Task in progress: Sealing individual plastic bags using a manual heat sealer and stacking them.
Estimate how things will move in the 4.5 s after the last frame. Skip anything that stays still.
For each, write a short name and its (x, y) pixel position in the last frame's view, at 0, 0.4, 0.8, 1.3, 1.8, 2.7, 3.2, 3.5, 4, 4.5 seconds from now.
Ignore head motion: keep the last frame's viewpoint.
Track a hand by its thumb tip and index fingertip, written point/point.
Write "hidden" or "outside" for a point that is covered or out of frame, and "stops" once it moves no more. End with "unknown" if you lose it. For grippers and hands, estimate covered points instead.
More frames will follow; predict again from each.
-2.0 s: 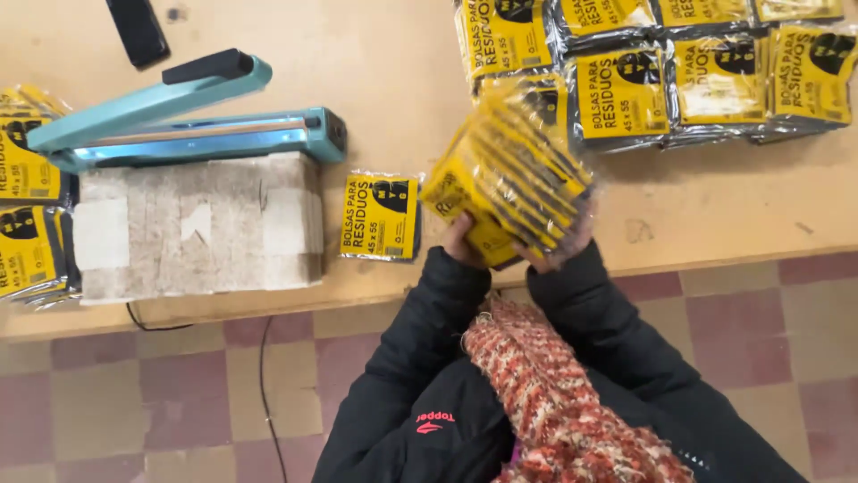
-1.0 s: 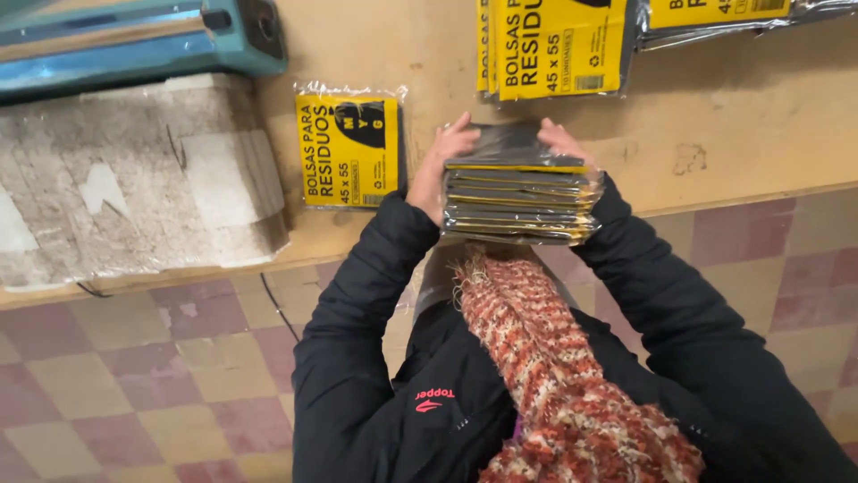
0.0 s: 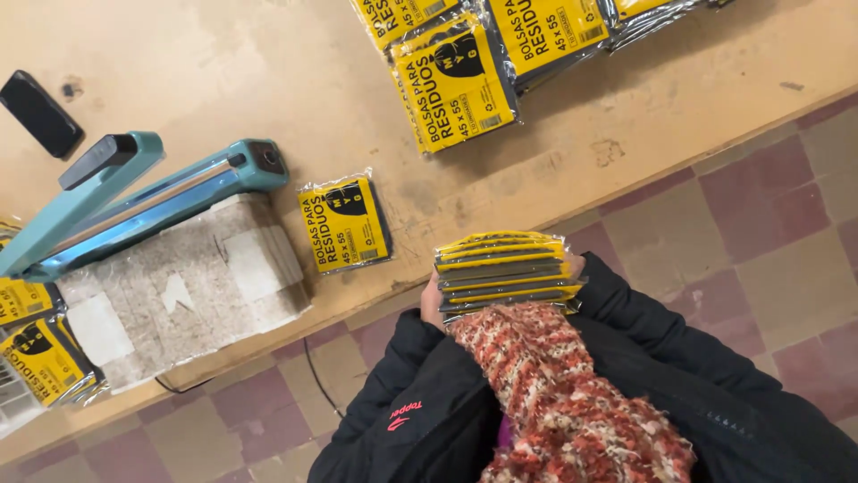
bundle of yellow bag packets: (505, 274) (510, 247) (538, 201) (502, 203) (603, 167) hidden hidden hidden hidden hidden
yellow bag packet: hidden hidden hidden hidden hidden (69, 290) (78, 305) (95, 321) (66, 370) (152, 316)
left hand: (439, 263)/(469, 262) (488, 263)/(487, 243) (515, 240)/(525, 241) (516, 233)/(533, 228) (564, 229)/(569, 232) (201, 328)/(216, 340) (148, 299)/(128, 297) (145, 315)/(133, 314) (51, 360)/(49, 346) (141, 286)/(147, 282)
right hand: (540, 276)/(523, 261) (536, 274)/(528, 227) (544, 189)/(530, 160) (605, 150)/(602, 119) (626, 109)/(627, 87) (283, 311)/(275, 305) (158, 337)/(153, 332) (160, 304)/(165, 294) (124, 324)/(117, 315) (189, 266)/(185, 265)

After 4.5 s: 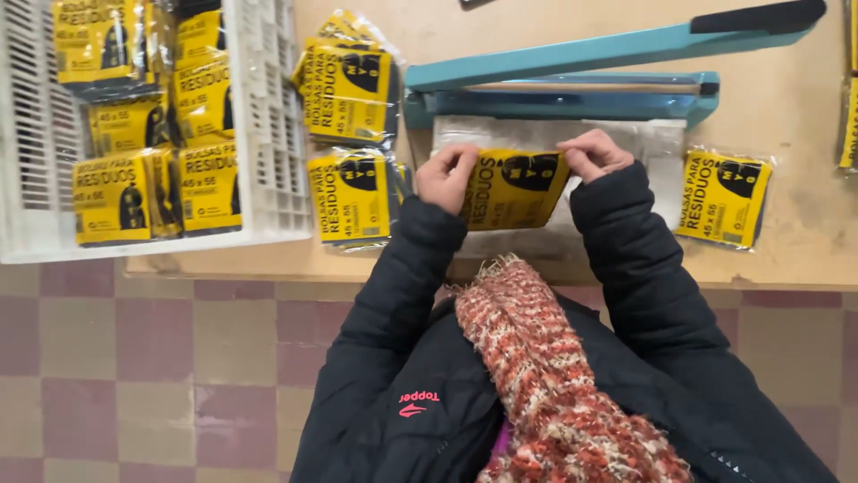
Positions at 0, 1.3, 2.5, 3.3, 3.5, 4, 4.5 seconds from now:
teal heat sealer arm: (617, 47) (617, 47) (579, 72) (592, 62) (591, 56) (587, 53) (586, 46)
yellow bag packet: (513, 189) (553, 141) (559, 123) stops
left hand: (473, 152)/(475, 151) (493, 104)/(477, 113) (539, 168)/(520, 179) (583, 183)/(580, 138) (558, 162)/(551, 129) (555, 127)/(530, 90) (546, 126)/(500, 79)
right hand: (569, 151)/(561, 149) (590, 104)/(608, 109) (572, 52)/(591, 48) (584, 44)/(600, 40) (582, 46)/(598, 42) (578, 38)/(592, 35) (591, 25)/(597, 23)

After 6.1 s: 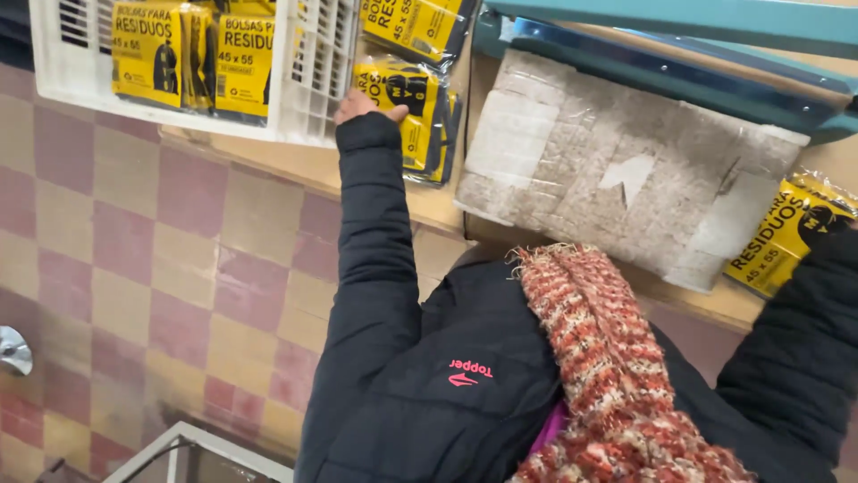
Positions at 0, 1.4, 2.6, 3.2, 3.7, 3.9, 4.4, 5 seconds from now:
teal heat sealer arm: (697, 16) (697, 16) (702, 56) (693, 47) (733, 28) (752, 31) (814, 24) (814, 24)
yellow bag packet: (394, 111) (619, 118) (626, 123) (626, 123) (626, 123) (626, 123) (662, 120) (791, 214)
yellow bag packet: hidden (391, 115) (391, 115) (391, 116) (476, 101) (535, 133) (513, 147) (583, 153)
left hand: (403, 111)/(354, 92) (570, 69)/(565, 66) (528, 77)/(520, 80) (368, 110)/(351, 101) (458, 97)/(457, 69) (510, 122)/(512, 102) (495, 130)/(494, 118) (549, 152)/(554, 137)

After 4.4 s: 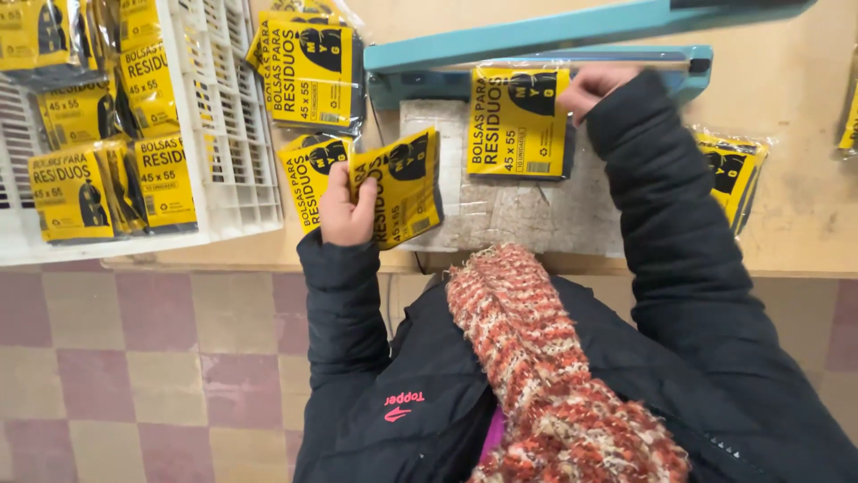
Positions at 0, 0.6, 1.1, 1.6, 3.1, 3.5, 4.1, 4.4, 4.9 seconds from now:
teal heat sealer arm: (587, 27) (587, 27) (587, 27) (587, 27) (516, 46) (511, 42) (542, 39) (561, 63) (561, 63)
yellow bag packet: (520, 122) (680, 160) (708, 169) (708, 169) (708, 169) (708, 169) (708, 169) (708, 169) hidden
yellow bag packet: (395, 188) (449, 178) (488, 177) (488, 137) (498, 121) (498, 121) (498, 121) (501, 147) (700, 186)
yellow bag packet: (311, 71) (311, 71) (311, 71) (311, 71) (308, 73) (311, 76) (286, 112) (340, 165) (455, 207)
left hand: (372, 178)/(368, 169) (417, 188)/(415, 175) (448, 151)/(450, 147) (440, 93)/(431, 94) (284, 58)/(244, 42) (287, 52)/(261, 45) (262, 121)/(242, 104) (318, 183)/(306, 167) (429, 208)/(420, 194)
right hand: (566, 88)/(575, 89) (730, 160)/(750, 164) (551, 139)/(544, 124) (538, 79)/(556, 90) (518, 37)/(533, 23) (513, 35)/(527, 22) (542, 58)/(548, 68) (536, 131)/(560, 119) (743, 183)/(770, 178)

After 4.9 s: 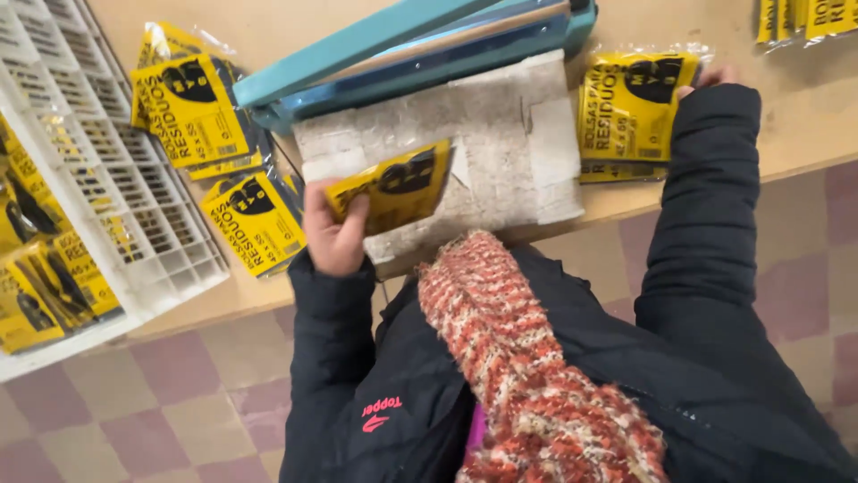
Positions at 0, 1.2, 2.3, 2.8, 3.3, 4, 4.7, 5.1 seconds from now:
teal heat sealer arm: (422, 16) (422, 16) (430, 36) (427, 33) (446, 22) (400, 14) stops
yellow bag packet: (638, 106) (615, 104) (615, 104) (615, 104) (615, 104) (615, 104) hidden hidden
yellow bag packet: (390, 189) (417, 115) (427, 110) (427, 110) (427, 110) (408, 104) (589, 99) (589, 99)
yellow bag packet: (255, 221) (255, 221) (237, 211) (224, 210) (233, 202) (253, 183) (369, 168) (374, 121)
left hand: (361, 197)/(346, 185) (365, 99)/(353, 99) (255, 209)/(215, 214) (222, 215)/(200, 213) (235, 206)/(217, 195) (242, 197)/(232, 187) (326, 163)/(327, 150) (320, 101)/(318, 103)
right hand: (679, 91)/(704, 79) (432, 53)/(440, 54) (430, 21)/(435, 13) (417, 25)/(429, 16) (427, 6)/(425, 4) (451, 78)/(457, 49) (474, 126)/(470, 92) (408, 54)/(424, 55)

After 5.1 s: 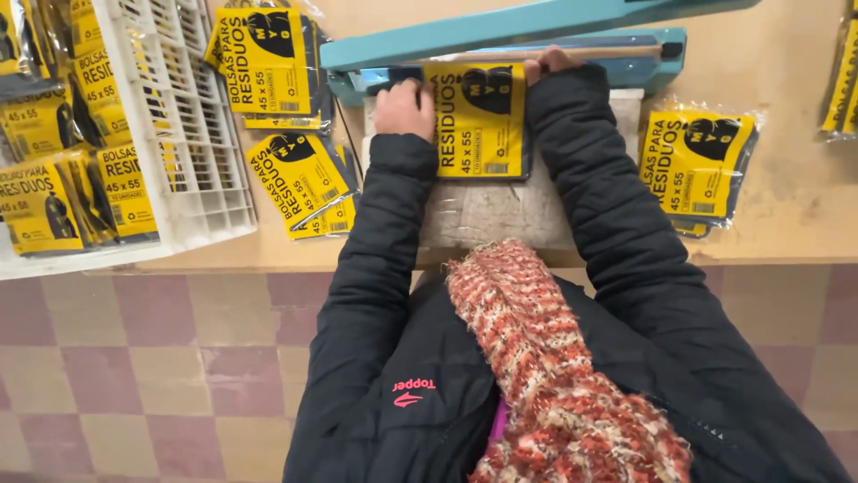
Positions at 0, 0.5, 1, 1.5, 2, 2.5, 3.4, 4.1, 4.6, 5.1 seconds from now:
teal heat sealer arm: (539, 21) (558, 10) (527, 25) (522, 15) (541, 22) (557, 16) (557, 16) (557, 16) (552, 4) (524, 29)
yellow bag packet: (476, 119) (487, 108) (494, 108) (494, 108) (494, 108) (494, 103) (700, 143) stops
yellow bag packet: (265, 62) (265, 62) (265, 62) (272, 14) (348, 107) (383, 155) (490, 173) (481, 120) (487, 106) (493, 113)
left hand: (426, 86)/(421, 88) (436, 69)/(429, 67) (312, 41)/(310, 52) (264, 32)/(244, 32) (327, 132)/(312, 122) (352, 165)/(339, 162) (443, 151)/(444, 142) (433, 77)/(423, 77) (436, 64)/(425, 65) (384, 51)/(371, 73)
right hand: (527, 60)/(542, 65) (488, 5)/outside (506, 19)/(525, 7) (504, 17)/(519, 3) (513, 16)/(526, 7) (513, 81)/(525, 64) (541, 140)/(532, 135) (524, 61)/(543, 65) outside (517, 20)/(540, 6)

